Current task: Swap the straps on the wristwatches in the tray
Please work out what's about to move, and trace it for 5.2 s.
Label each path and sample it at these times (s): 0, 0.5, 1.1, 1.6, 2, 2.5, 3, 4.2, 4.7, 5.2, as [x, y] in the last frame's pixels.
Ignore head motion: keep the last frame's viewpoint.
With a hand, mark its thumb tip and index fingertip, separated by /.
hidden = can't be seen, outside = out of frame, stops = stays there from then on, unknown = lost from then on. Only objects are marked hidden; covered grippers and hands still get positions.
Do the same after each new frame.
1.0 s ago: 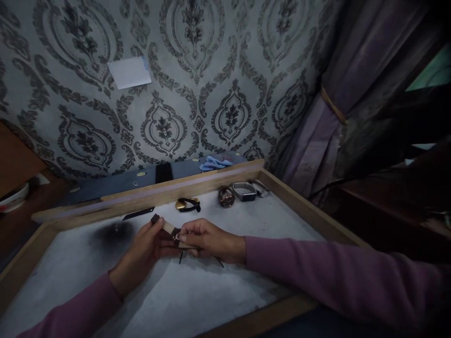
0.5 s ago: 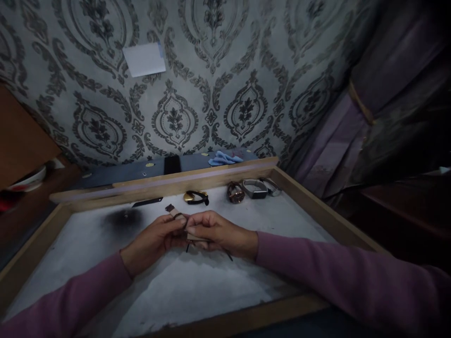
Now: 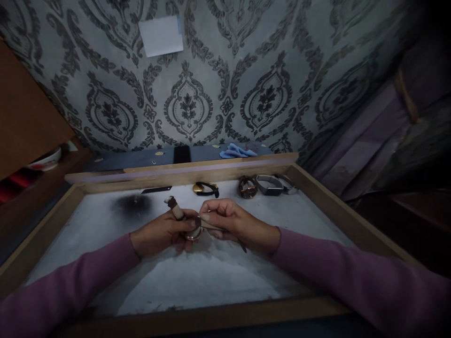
silver wristwatch with brown buckle strap: [190, 228] [181, 217] [182, 218] [182, 219] stops
brown leather strap piece with tan lining: [214, 227] [207, 221] [204, 224] stops
left hand: [201, 223]/[202, 223] [193, 218]/[184, 223] [190, 213]/[185, 226] [189, 215]/[187, 226] stops

